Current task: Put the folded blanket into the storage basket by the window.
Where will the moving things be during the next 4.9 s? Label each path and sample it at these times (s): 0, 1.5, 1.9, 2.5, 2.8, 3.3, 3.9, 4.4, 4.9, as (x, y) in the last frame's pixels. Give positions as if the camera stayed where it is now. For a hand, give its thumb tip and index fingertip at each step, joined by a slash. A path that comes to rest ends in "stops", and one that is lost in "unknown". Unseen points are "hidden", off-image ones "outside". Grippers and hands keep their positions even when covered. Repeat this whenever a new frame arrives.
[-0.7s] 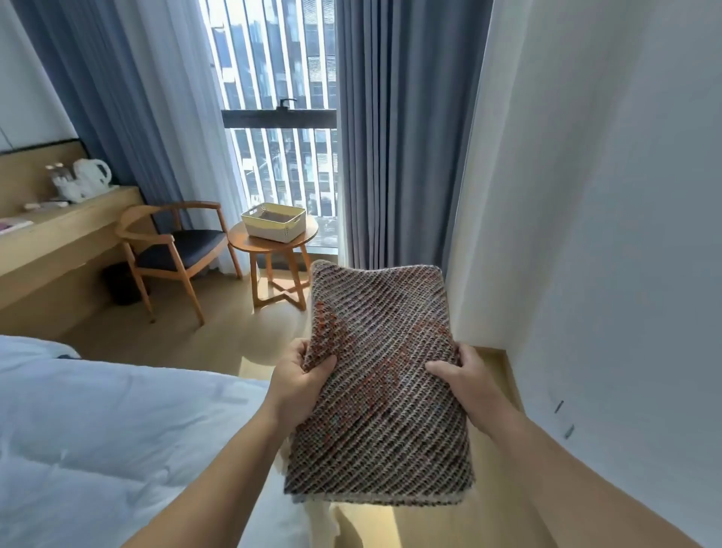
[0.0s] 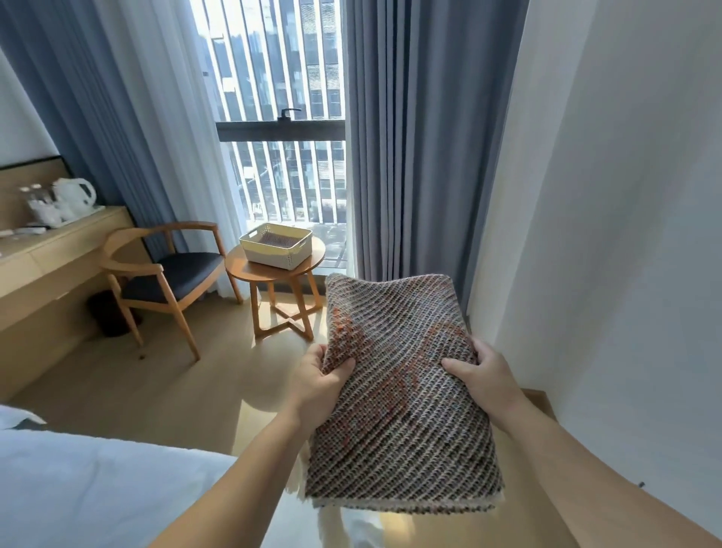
folded gray and orange knitted blanket: (398, 386) (345, 221) (336, 208) (312, 187) (293, 181) (274, 212) (277, 231) stops
left hand: (355, 359)/(347, 346) (324, 214)/(317, 216) (319, 202)/(313, 203) (298, 182)/(291, 186) (281, 181)/(276, 181) (263, 220)/(261, 221) (262, 236)/(257, 238) (286, 237)/(277, 242) (283, 236)/(273, 238)
right hand: (441, 358)/(441, 340) (359, 209)/(358, 201) (347, 199)/(344, 192) (320, 178)/(317, 173) (302, 174)/(299, 170) (279, 201)/(273, 197) (280, 223)/(277, 220) (291, 232)/(289, 234) (291, 236)/(288, 234)

